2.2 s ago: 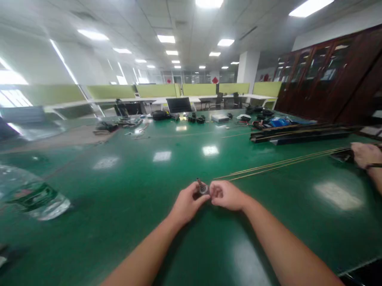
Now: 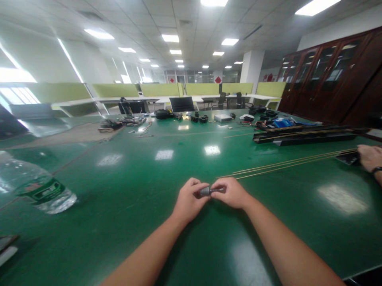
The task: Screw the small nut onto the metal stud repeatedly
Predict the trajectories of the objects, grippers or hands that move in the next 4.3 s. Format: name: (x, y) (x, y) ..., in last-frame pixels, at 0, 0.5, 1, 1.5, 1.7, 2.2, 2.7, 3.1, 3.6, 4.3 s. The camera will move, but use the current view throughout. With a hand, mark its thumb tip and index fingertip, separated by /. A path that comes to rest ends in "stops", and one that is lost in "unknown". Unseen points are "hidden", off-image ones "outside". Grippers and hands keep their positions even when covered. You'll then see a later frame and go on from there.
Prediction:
metal stud with round base: (205, 191) (205, 192) (205, 192) (205, 191) (205, 191) (204, 189) (203, 189) (178, 178) hidden hidden
left hand: (209, 195)/(210, 188) (208, 196)/(210, 187) (207, 196)/(209, 187) (207, 196)/(209, 186) (207, 195)/(208, 187) (205, 195)/(207, 185) (206, 194)/(206, 184) (188, 176)/(186, 175) unknown
right hand: (213, 195)/(210, 193) (213, 195)/(210, 193) (214, 194)/(211, 193) (215, 194)/(212, 193) (215, 194)/(212, 193) (217, 192)/(214, 191) (221, 189)/(219, 188) (220, 188)/(219, 188) (217, 191)/(216, 190) (217, 194)/(216, 192)

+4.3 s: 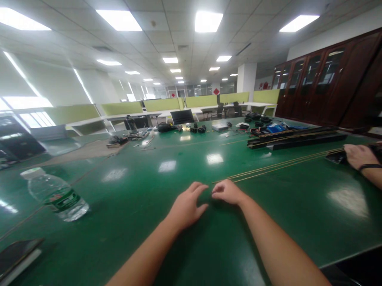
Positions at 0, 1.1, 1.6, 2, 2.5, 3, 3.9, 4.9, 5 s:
right hand: (212, 197)/(212, 196) (211, 198)/(210, 194) (211, 198)/(210, 194) (211, 198)/(211, 193) (213, 202)/(212, 199) (213, 204)/(210, 203) (212, 205)/(210, 201) (213, 195)/(209, 183) (212, 195)/(209, 181)

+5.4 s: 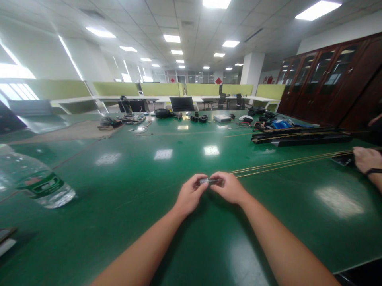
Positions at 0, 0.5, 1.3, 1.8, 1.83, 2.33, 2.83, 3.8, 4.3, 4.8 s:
metal stud with round base: (205, 182) (206, 182) (204, 182) (204, 181) (204, 181) (203, 180) (201, 178) (136, 189) hidden hidden
left hand: (208, 183)/(208, 179) (208, 185)/(209, 180) (207, 184)/(208, 179) (206, 183)/(206, 178) (206, 182)/(206, 177) (205, 182)/(206, 177) (203, 180)/(203, 174) (157, 188)/(145, 172) unknown
right hand: (212, 186)/(209, 181) (211, 187)/(209, 185) (213, 186)/(211, 184) (216, 185)/(214, 183) (216, 185)/(214, 183) (219, 185)/(216, 182) (220, 183)/(218, 181) (216, 187)/(214, 186) stops

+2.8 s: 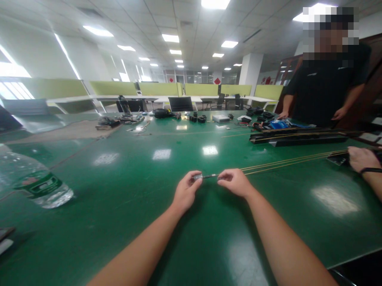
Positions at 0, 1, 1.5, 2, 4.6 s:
metal stud with round base: (200, 177) (136, 189) hidden hidden (112, 197)
left hand: (202, 179)/(202, 174) (156, 188)/(144, 172) unknown
right hand: (218, 183)/(217, 181) (214, 187)/(212, 186) (214, 187)/(212, 186) (212, 186)/(212, 186) (211, 191)/(211, 190)

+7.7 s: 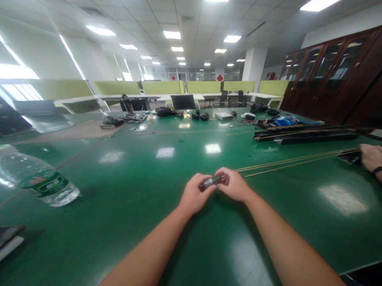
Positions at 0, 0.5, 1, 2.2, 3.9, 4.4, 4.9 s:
metal stud with round base: (210, 182) (210, 182) (210, 181) (210, 181) hidden (36, 280) (36, 280)
right hand: (218, 186)/(215, 178) (217, 186)/(214, 183) (216, 186)/(213, 183) (219, 185)/(218, 183) (217, 186)/(218, 186) (215, 190)/(215, 189) (215, 190)/(216, 190)

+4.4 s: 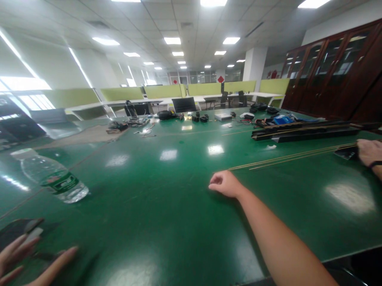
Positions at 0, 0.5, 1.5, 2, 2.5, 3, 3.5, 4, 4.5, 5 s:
metal stud with round base: (53, 257) (53, 257) (53, 257) (92, 227) (118, 207) (196, 183) (199, 183) (200, 178) stops
right hand: (210, 187)/(211, 186) (211, 187)/(212, 187) (209, 188)/(209, 187) (210, 188)/(209, 187) (210, 188)/(209, 187) (210, 191)/(209, 188) (211, 194)/(207, 189) (209, 195)/(206, 189) (208, 196)/(205, 188) (209, 192)/(205, 185)

